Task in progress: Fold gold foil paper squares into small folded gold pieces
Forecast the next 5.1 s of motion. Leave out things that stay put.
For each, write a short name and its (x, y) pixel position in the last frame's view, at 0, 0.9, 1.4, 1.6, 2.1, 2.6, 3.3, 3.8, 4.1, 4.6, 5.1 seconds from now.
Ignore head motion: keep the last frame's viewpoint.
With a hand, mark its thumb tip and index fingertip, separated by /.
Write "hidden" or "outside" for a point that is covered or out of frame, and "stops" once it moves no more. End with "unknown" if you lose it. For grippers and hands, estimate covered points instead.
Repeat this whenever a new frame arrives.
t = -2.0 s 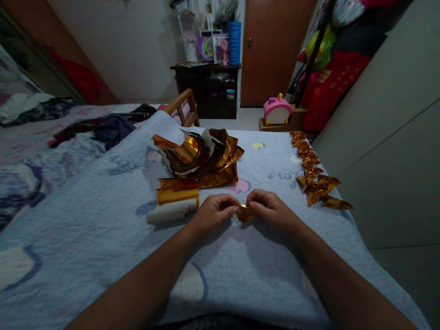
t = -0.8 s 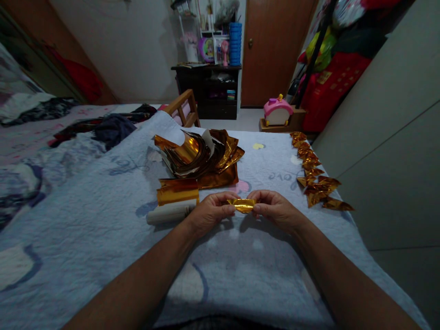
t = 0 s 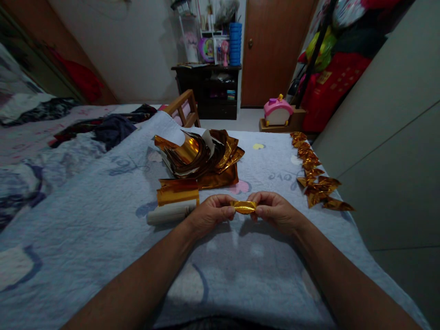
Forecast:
right hand: (256, 210)/(254, 210) (255, 210)/(247, 200) (254, 209)/(250, 209) (256, 212)/(252, 213) (258, 210)/(253, 210) (257, 209)/(253, 208) stops

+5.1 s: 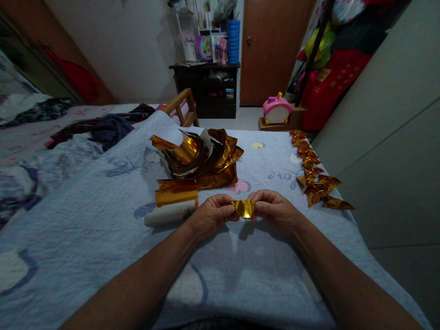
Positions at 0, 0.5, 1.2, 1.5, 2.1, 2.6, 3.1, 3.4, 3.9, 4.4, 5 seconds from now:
small folded gold foil piece: (244, 208) (244, 208) (246, 208) (246, 206) (245, 206) (245, 206) (244, 207) (243, 207) (243, 207) (242, 203) (247, 199)
left hand: (236, 209)/(235, 206) (237, 208)/(236, 205) (238, 209)/(236, 205) (237, 208)/(236, 204) (236, 206)/(234, 202) (237, 206)/(235, 203) (237, 206)/(234, 201) (237, 207)/(235, 201) (239, 206)/(236, 201) (236, 199)/(235, 198) (236, 208)/(246, 208)
right hand: (256, 204)/(252, 207) (255, 204)/(252, 205) (255, 201)/(256, 207) (254, 199)/(253, 204) (257, 209)/(254, 208) (255, 206)/(254, 207) (253, 207)/(252, 207) (253, 207)/(252, 207) (252, 206)/(251, 206) (252, 204)/(252, 202) (253, 194)/(250, 195)

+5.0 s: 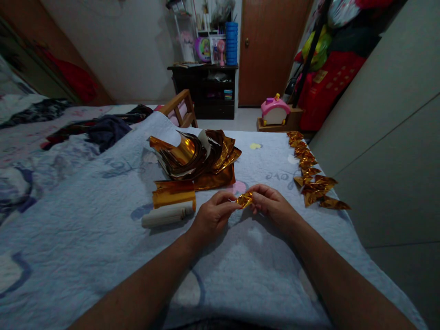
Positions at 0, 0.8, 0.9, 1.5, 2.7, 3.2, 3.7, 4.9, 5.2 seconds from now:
small folded gold foil piece: (244, 200) (250, 198) (254, 192) hidden hidden hidden hidden hidden hidden
curled stack of gold foil sheets: (171, 208) (171, 208) (171, 208) (171, 208) (171, 208) (173, 203) (178, 206) (186, 210) (182, 210)
left hand: (233, 209)/(243, 209) (233, 208)/(240, 193) (232, 209)/(240, 195) (233, 212)/(241, 205) (226, 215)/(233, 215) (188, 216)/(189, 206) (202, 218)/(208, 219) (217, 246)/(220, 249) (217, 240)/(223, 242)
right hand: (250, 195)/(247, 195) (255, 192)/(256, 196) (262, 187)/(262, 191) (331, 171)/(330, 167) (256, 196)/(253, 198) (256, 198)/(253, 200) (242, 207)/(239, 209) (228, 198)/(228, 201) (230, 194)/(224, 195)

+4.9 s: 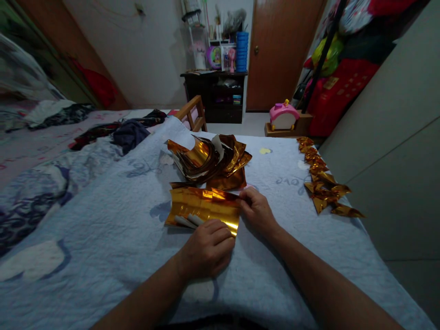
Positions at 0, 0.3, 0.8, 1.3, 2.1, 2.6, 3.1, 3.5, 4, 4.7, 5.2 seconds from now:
left hand: (230, 245)/(233, 249) (230, 240)/(236, 242) (237, 243)/(237, 245) (236, 241)/(237, 241) (232, 235)/(240, 232) (235, 238)/(237, 236) (234, 238)/(236, 237) (235, 237)/(237, 236) stops
right hand: (240, 200)/(240, 203) (242, 196)/(236, 197) (238, 200)/(237, 196) (245, 193)/(241, 195) (246, 195)/(242, 196) (246, 196)/(246, 190) (250, 194)/(245, 192) (249, 191)/(242, 191) (247, 191)/(244, 196) (249, 195)/(245, 197) (247, 196)/(245, 199)

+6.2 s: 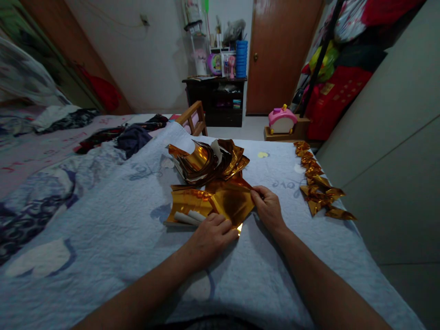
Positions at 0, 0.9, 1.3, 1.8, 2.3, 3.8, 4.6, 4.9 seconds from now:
curled stack of gold foil sheets: (197, 208) (198, 205) (196, 204) (189, 195) (189, 204) stops
single gold foil square: (232, 202) (256, 184) (253, 185) (248, 194) (254, 189) (246, 216) (249, 208) (252, 207)
left hand: (235, 236)/(235, 235) (224, 219)/(223, 222) (225, 222)/(229, 216) (208, 212)/(213, 203) (258, 211)/(256, 199) (248, 201)/(251, 196) (246, 191)/(246, 186) (251, 200)/(249, 198)
right hand: (251, 190)/(247, 192) (269, 183)/(270, 185) (267, 185)/(268, 187) (263, 187)/(262, 190) (272, 186)/(269, 185) (255, 211)/(251, 212) (256, 205)/(258, 205) (256, 202)/(258, 196)

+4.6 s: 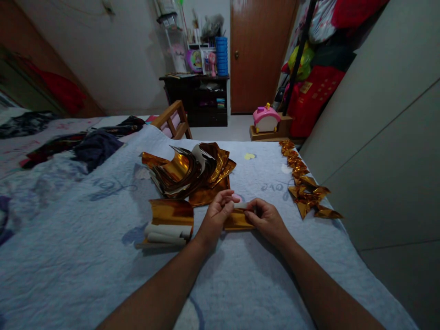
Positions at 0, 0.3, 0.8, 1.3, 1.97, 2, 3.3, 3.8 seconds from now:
left hand: (234, 201)/(234, 194) (240, 209)/(238, 206) (240, 209)/(235, 211) (239, 209)/(235, 211) (239, 208)/(236, 202) (240, 209)/(236, 203) (239, 209)/(238, 205) (239, 207)/(238, 207)
right hand: (246, 214)/(247, 214) (246, 211)/(247, 204) (245, 211)/(245, 197) (246, 210)/(249, 208) (247, 209)/(253, 208) (247, 209)/(253, 208) (247, 208)/(249, 214) (248, 207)/(248, 214)

